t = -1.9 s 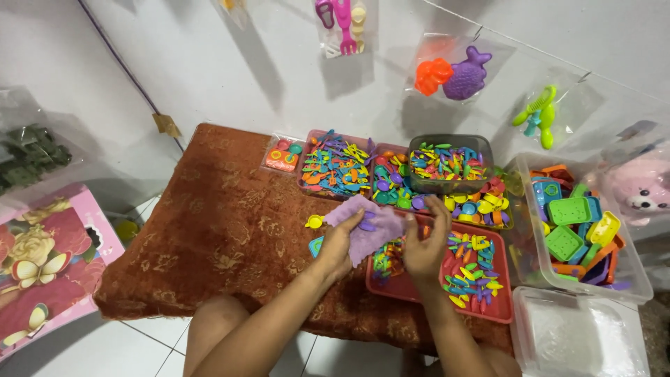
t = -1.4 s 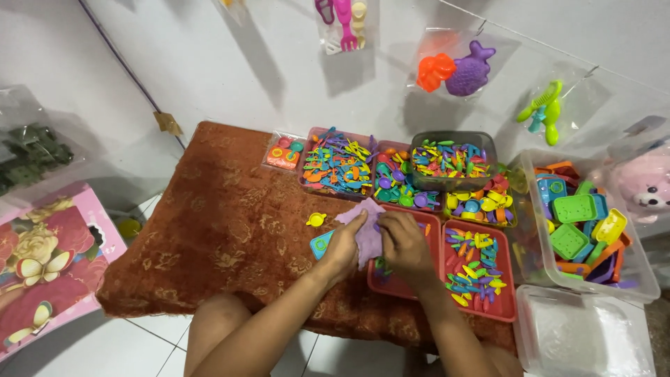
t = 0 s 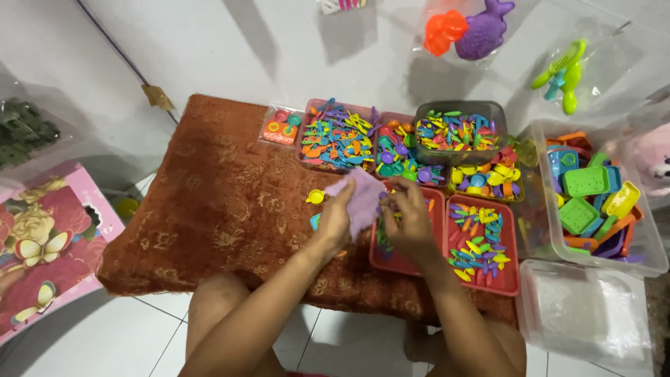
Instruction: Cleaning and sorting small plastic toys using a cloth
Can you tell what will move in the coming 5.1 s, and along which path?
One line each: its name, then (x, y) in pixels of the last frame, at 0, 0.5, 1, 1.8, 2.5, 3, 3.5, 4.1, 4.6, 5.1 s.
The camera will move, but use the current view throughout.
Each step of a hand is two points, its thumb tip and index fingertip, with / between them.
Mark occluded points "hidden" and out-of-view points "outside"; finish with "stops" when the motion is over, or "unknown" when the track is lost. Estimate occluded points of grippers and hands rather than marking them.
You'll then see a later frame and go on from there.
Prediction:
purple cloth: (359, 199) (329, 179) (340, 182) (369, 214) (367, 207) stops
small purple plastic toy: (381, 208) (330, 264) stops
small red plastic toy: hidden hidden hidden (378, 215) (379, 202) (385, 207) (384, 207) (384, 207) (383, 207) (395, 196)
left hand: (355, 180)/(363, 183) (311, 159)/(325, 162) (320, 161)/(335, 165) (363, 190)/(374, 198) (363, 181)/(375, 186) stops
right hand: (382, 209)/(384, 207) (372, 230)/(375, 229) (408, 234)/(406, 229) (380, 217)/(379, 213) (386, 211)/(376, 210) (389, 210)/(380, 208) (386, 208)/(377, 205) (392, 208)/(384, 210) (392, 211)/(384, 214) (398, 203)/(391, 203)

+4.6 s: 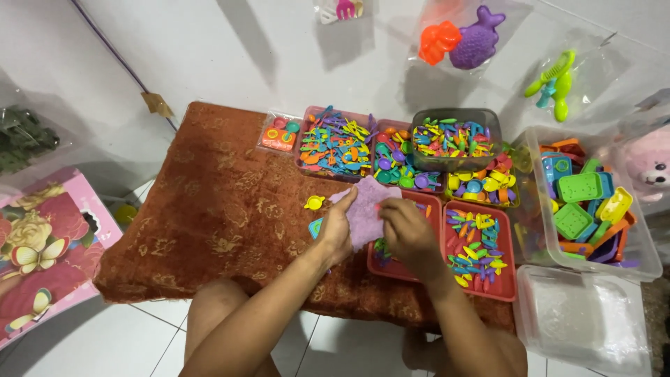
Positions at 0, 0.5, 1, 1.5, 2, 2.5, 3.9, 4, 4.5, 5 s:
purple cloth: (366, 209) (368, 209) (367, 208) (366, 209) (369, 213) (366, 214) (363, 204) (365, 206) (366, 206) (324, 172)
small red plastic toy: (379, 208) (390, 198) (375, 207) (385, 209) (381, 200) (372, 208) (378, 199) (379, 196) (378, 205) (363, 218)
left hand: (358, 184)/(369, 191) (359, 185)/(370, 191) (358, 184)/(369, 190) (360, 184)/(370, 189) (365, 189)/(376, 194) (361, 189)/(374, 193) (356, 178)/(370, 184) (360, 180)/(372, 186) (366, 183)/(379, 188) (300, 152)/(315, 154)
right hand: (387, 212)/(380, 214) (394, 204)/(387, 204) (388, 209)/(379, 211) (389, 210)/(383, 211) (389, 205)/(381, 208) (382, 211)/(375, 214) (383, 203)/(378, 208) (383, 203)/(378, 208) (385, 205)/(382, 207) (368, 233)/(363, 227)

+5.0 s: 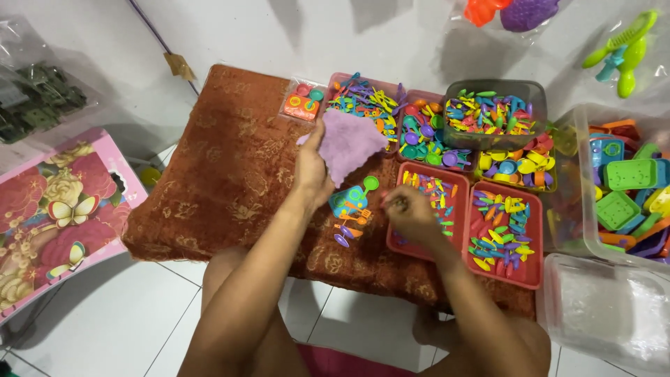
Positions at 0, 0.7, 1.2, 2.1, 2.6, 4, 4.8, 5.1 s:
purple cloth: (347, 143) (345, 143) (350, 142) (341, 138) (334, 137) (317, 193) (293, 199) (293, 199)
small red plastic toy: (385, 195) (357, 223) stops
left hand: (322, 120)/(338, 123) (320, 119)/(336, 120) (322, 124)/(343, 118) (309, 119)/(334, 117) (299, 118)/(324, 116) (310, 175)/(300, 179) (331, 176)/(312, 154) (341, 169)/(328, 147)
right hand: (389, 210)/(383, 203) (485, 186)/(482, 189) (565, 191)/(550, 171) (586, 199)/(597, 195) (575, 200)/(581, 189) (563, 283)/(581, 282) (596, 284)/(603, 292) (603, 286)/(600, 285)

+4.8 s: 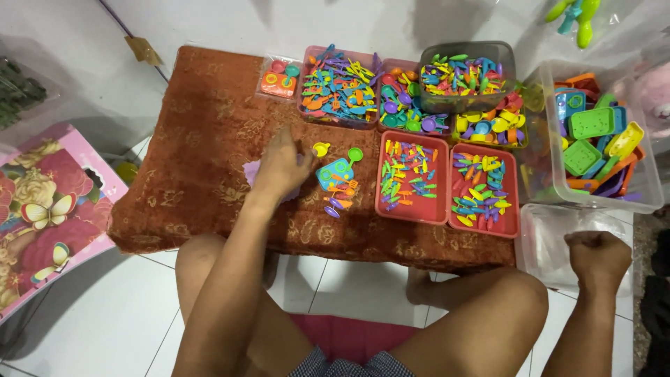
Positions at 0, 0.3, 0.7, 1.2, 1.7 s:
small clear plastic bag: (574, 230) (576, 230) (577, 229) (613, 218) (542, 241)
left hand: (310, 153)/(289, 133) (317, 144)/(303, 122) (421, 293)/(441, 268) (400, 287)/(416, 261) (389, 234)/(396, 202)
right hand: (572, 238)/(579, 245) (578, 239)/(575, 239) (575, 240)/(575, 242) (609, 227)/(606, 246) (545, 256)/(546, 248)

